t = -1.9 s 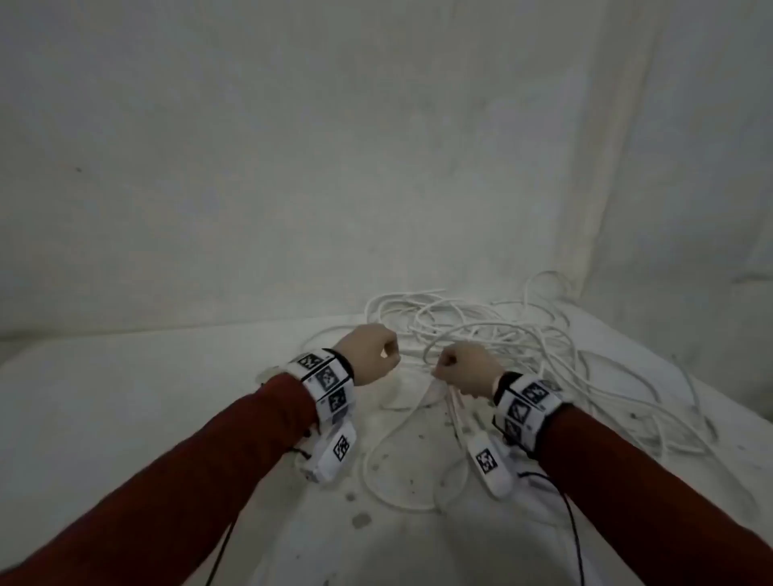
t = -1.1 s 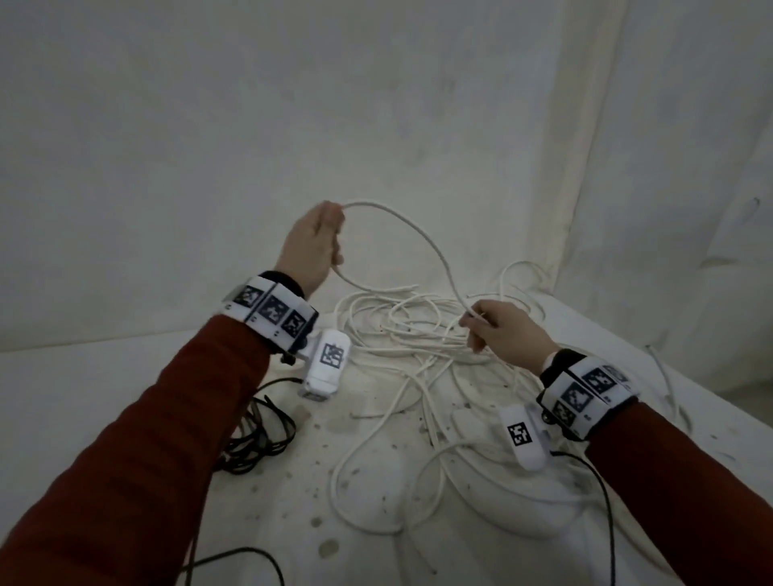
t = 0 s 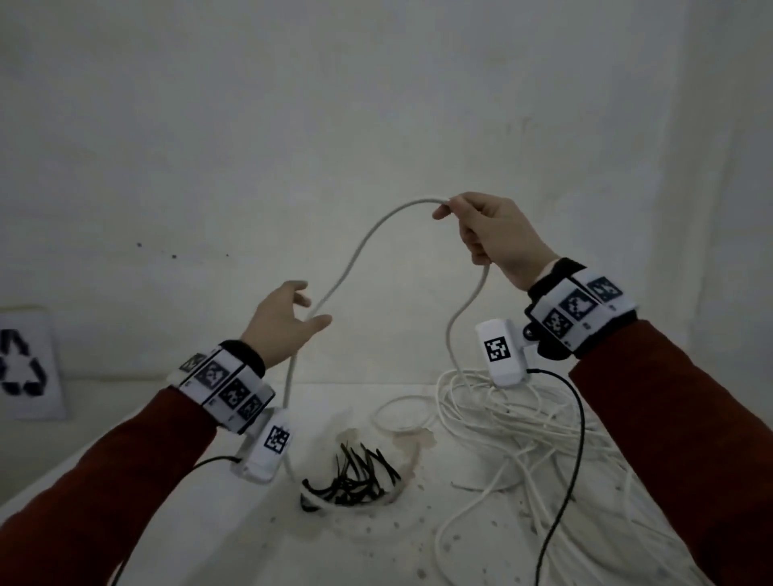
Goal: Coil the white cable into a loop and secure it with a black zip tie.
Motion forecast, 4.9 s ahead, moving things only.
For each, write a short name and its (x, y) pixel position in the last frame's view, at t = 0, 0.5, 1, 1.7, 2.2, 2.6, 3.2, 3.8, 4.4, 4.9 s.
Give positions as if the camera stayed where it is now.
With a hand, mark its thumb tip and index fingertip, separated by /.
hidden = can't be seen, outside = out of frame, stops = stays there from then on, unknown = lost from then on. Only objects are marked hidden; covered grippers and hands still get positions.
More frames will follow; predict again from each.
white cable: (417, 202) (386, 224) (343, 228) (371, 357) (358, 355) (352, 318) (398, 293) (431, 349) (390, 334) (386, 340)
left hand: (331, 313)/(308, 283) (352, 214)/(352, 241) (272, 194)/(269, 212) (328, 355)/(324, 352) (325, 337)/(325, 340) (324, 302)/(316, 303) (315, 335)/(353, 303) (345, 359)/(388, 345) (387, 337)/(388, 296) (377, 326)/(375, 339)
right hand: (452, 197)/(437, 218) (410, 236)/(413, 258) (483, 336)/(480, 354) (505, 259)/(502, 254) (406, 342)/(401, 353) (398, 331)/(408, 367) (499, 265)/(496, 283) (460, 253)/(451, 265) (414, 277)/(405, 353) (406, 302)/(407, 349)

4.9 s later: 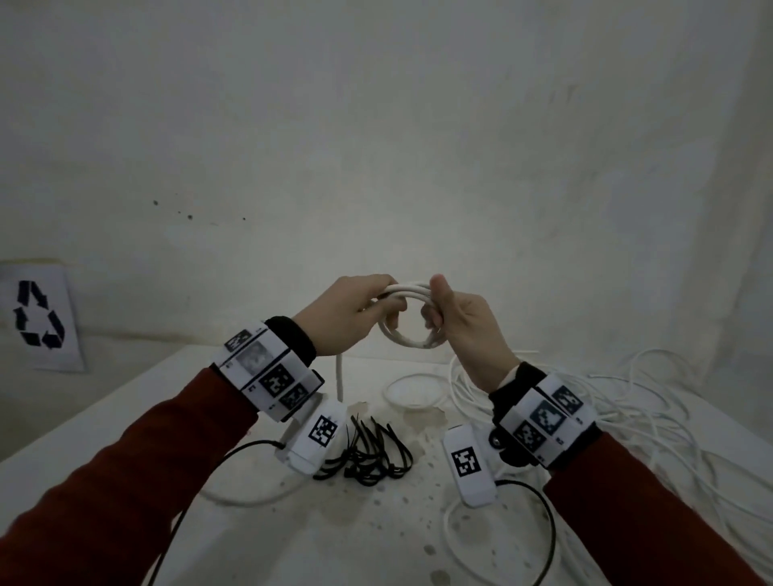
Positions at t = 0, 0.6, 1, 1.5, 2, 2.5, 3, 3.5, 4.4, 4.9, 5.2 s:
white cable: (411, 314) (409, 323) (416, 326) (476, 265) (530, 289) (453, 321) (420, 333) (411, 329) (410, 349) (428, 329) (423, 311)
left hand: (401, 299)/(398, 313) (415, 267)/(402, 302) (413, 280)/(400, 317) (406, 334)/(404, 359) (382, 394)/(404, 368) (372, 290)/(376, 300) (420, 360)/(398, 273) (395, 320)/(407, 326) (405, 305)/(400, 329) (389, 322)/(400, 318) (375, 286)/(400, 296)
right hand: (436, 275)/(433, 325) (436, 276)/(414, 313) (445, 280)/(451, 315) (529, 247)/(527, 265) (582, 245)/(568, 244) (441, 323)/(442, 342) (443, 277)/(455, 343) (428, 287)/(427, 330) (424, 292)/(420, 330) (459, 278)/(446, 308) (462, 277)/(442, 298)

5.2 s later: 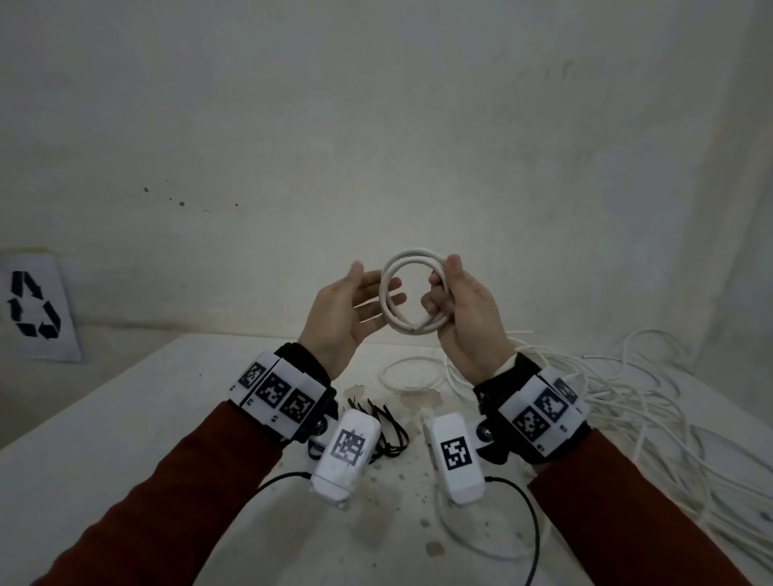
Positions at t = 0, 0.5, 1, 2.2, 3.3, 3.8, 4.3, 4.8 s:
white cable: (415, 291) (416, 311) (412, 305) (406, 331) (390, 360) (342, 369) (295, 392) (333, 378)
black zip tie: hidden hidden hidden hidden hidden hidden (389, 429) (396, 402)
left hand: (367, 268)/(392, 277) (393, 304)/(399, 291) (390, 301)/(391, 289) (397, 336)/(388, 317) (387, 316)/(391, 344) (340, 326)/(335, 356) (293, 357)/(286, 384) (324, 344)/(329, 369)
right hand: (454, 257)/(434, 278) (452, 279)/(434, 302) (447, 272)/(430, 293) (405, 281)/(412, 312) (404, 316)/(405, 332) (403, 359)/(400, 364) (390, 463)/(394, 445) (396, 379)/(396, 377)

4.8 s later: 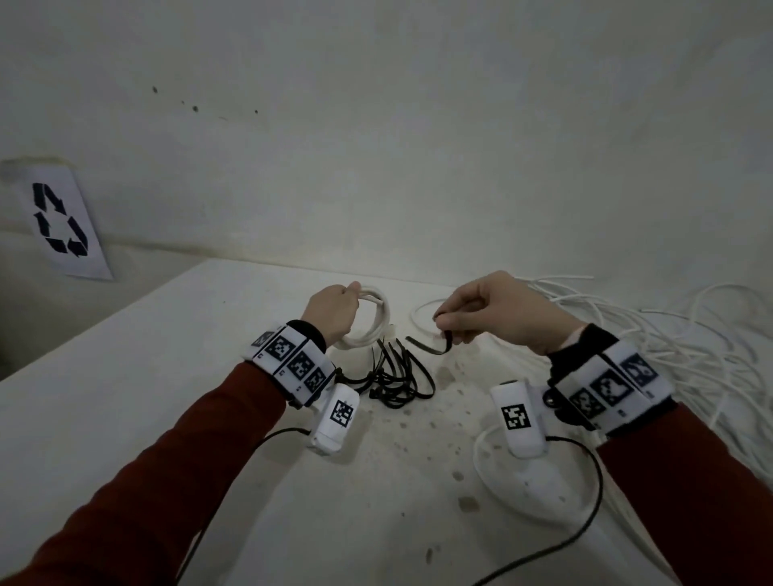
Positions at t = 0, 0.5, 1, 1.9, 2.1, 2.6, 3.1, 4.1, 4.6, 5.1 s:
white cable: (362, 317) (417, 312) (451, 327) (443, 326) (448, 327) (446, 324) (447, 320) (458, 324) stops
black zip tie: (435, 349) (413, 275) (458, 282) (447, 285) stops
left hand: (353, 278)/(358, 307) (406, 270)/(414, 300) (468, 295)/(454, 319) (440, 281)/(447, 313) (446, 283)/(449, 317) (448, 276)/(442, 310) (436, 278)/(447, 309) (441, 282)/(463, 310) stops
right hand: (437, 324)/(437, 322) (425, 307)/(431, 294) (459, 277)/(454, 279) (459, 287)/(456, 276) (456, 284)/(452, 273) (458, 279)/(453, 270) (469, 273)/(469, 260) (459, 284)/(457, 279) (461, 280)/(457, 273) (463, 275)/(457, 270)

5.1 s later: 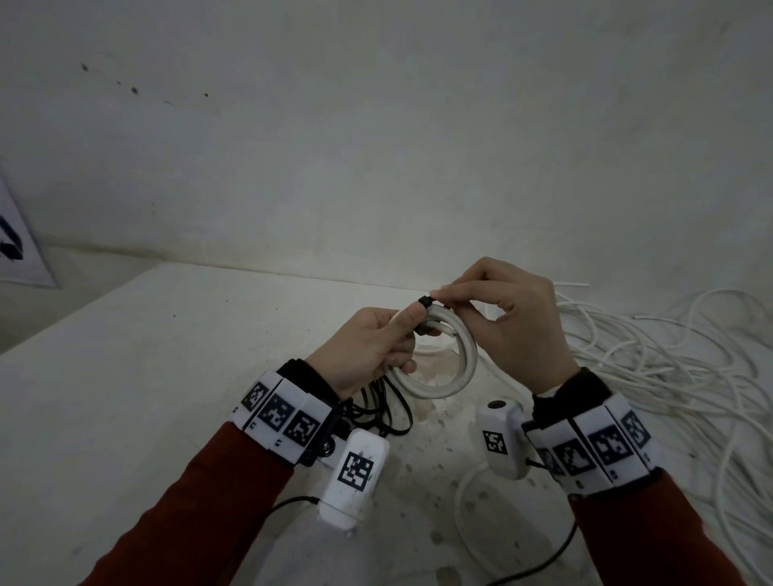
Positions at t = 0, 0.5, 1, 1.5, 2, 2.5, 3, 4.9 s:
white cable: (434, 352) (432, 350) (426, 358) (427, 354) (380, 295) (357, 304) (362, 326) (193, 270)
black zip tie: (426, 307) (430, 301) (420, 315) (429, 306) (409, 276) (378, 289) (373, 286) (189, 247)
left hand: (422, 303)/(444, 335) (425, 305)/(434, 344) (422, 316)/(412, 346) (434, 308)/(413, 343) (402, 283)/(390, 274) (371, 277)/(373, 283) (366, 288)/(372, 303) (183, 266)/(176, 276)
right hand: (442, 295)/(434, 289) (446, 296)/(468, 278) (435, 301)/(464, 300) (437, 298)/(463, 280) (424, 279)/(405, 324) (385, 317)/(387, 347) (392, 302)/(380, 320) (211, 275)/(212, 280)

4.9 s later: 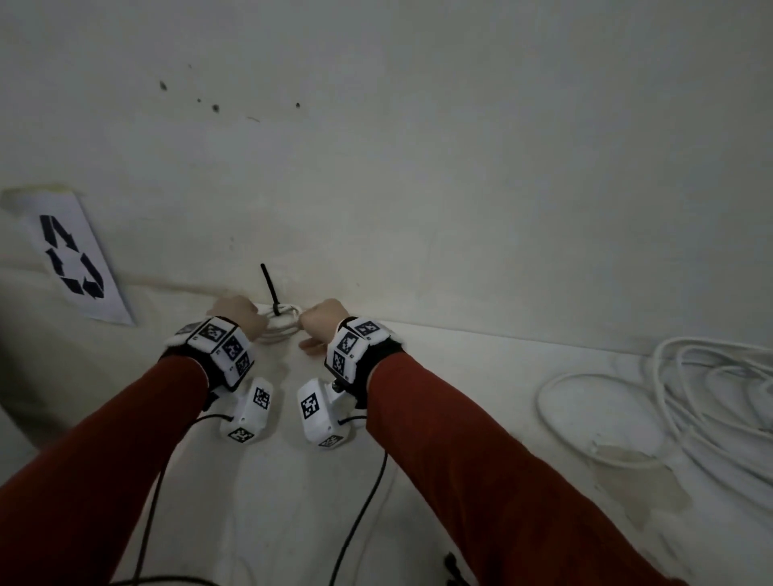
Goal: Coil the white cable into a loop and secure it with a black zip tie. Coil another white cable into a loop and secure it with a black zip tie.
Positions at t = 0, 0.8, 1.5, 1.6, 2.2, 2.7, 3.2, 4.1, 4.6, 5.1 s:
white cable: hidden hidden outside outside outside outside (652, 96) outside hidden outside
left hand: (264, 315)/(256, 327) (650, 441)/(655, 447) outside outside (655, 268)/(645, 251) outside (459, 55)/(456, 86) (295, 234)/(303, 235) unknown
right hand: (297, 328)/(297, 332) outside unknown

